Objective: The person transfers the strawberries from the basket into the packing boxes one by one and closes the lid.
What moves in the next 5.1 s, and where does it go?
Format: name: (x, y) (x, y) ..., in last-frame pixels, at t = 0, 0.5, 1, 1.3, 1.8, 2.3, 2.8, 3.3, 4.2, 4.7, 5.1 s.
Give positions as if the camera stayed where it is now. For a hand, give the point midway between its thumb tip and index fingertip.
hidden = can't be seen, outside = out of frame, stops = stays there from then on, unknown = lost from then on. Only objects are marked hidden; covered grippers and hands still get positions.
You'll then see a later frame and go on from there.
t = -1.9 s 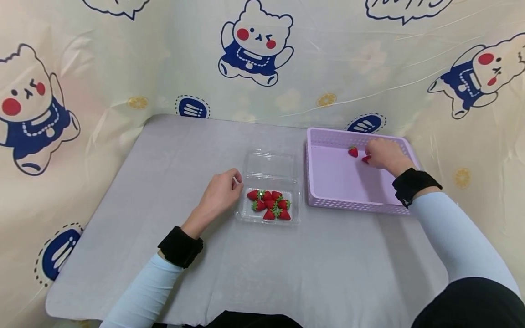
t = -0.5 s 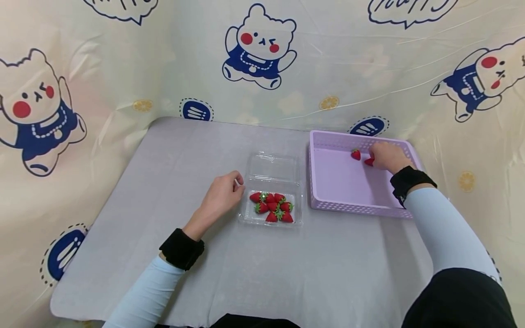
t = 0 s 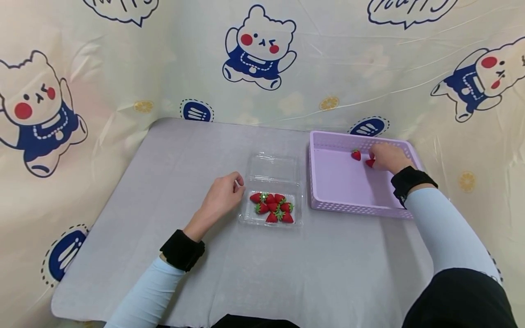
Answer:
red strawberry: (371, 163) (371, 165) (368, 162) (363, 162) (355, 163) (347, 168) (343, 173) (334, 180) (317, 188) (300, 195) (285, 201)
right hand: (365, 164) (366, 164) (361, 164) (355, 162) (346, 163) (342, 170) (337, 176) (326, 182) (309, 191) (292, 199) (277, 203)

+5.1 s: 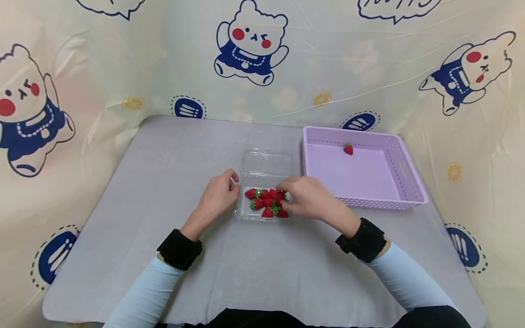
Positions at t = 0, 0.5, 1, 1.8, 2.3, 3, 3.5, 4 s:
red strawberry: (280, 196) (266, 204) (257, 208) (254, 212) stops
right hand: (271, 198) (260, 207) (251, 212) (247, 213) (248, 214) (247, 214) (248, 214) (255, 205)

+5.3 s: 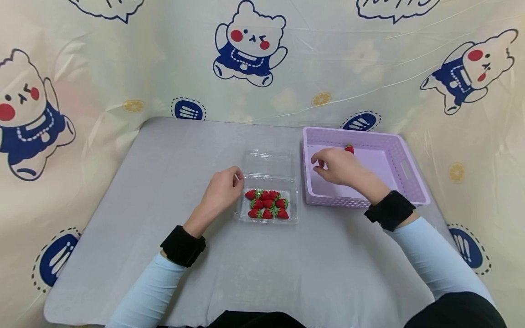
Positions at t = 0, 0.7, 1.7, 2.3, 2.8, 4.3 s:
left hand: (234, 182) (232, 185) (228, 190) stops
right hand: (305, 168) (328, 155) (339, 149) (341, 150) (341, 151) (336, 152)

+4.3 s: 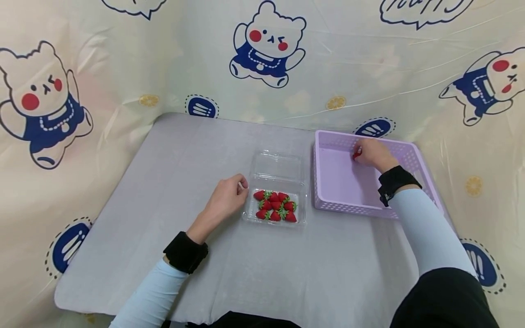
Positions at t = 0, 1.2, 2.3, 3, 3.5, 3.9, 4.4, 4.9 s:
red strawberry: (357, 155) (351, 155) (346, 169) (340, 173) (336, 175) (329, 180) (319, 185) (308, 193)
right hand: (348, 157) (341, 158) (337, 170) (331, 176) (327, 178) (319, 183) (310, 187) (298, 195)

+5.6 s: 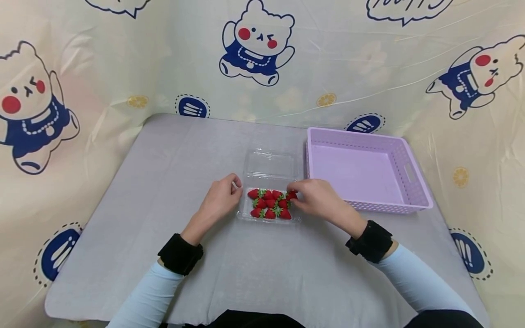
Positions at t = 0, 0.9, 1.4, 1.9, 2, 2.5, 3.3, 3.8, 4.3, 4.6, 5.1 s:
left hand: (233, 190) (233, 190) (234, 189) (233, 189) (233, 189) (228, 189) (227, 174) (226, 168) (224, 163) (221, 163) (222, 187)
right hand: (282, 198) (280, 195) (280, 196) (278, 192) (278, 189) (283, 177) (285, 175) (287, 171) (291, 164) (296, 169) (292, 194)

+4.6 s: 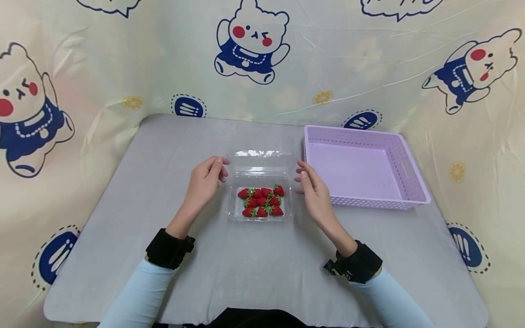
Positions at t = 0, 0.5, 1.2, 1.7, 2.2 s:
left hand: (217, 162) (219, 186) (219, 202) (222, 202) unknown
right hand: (293, 167) (289, 192) (285, 209) (284, 205) unknown

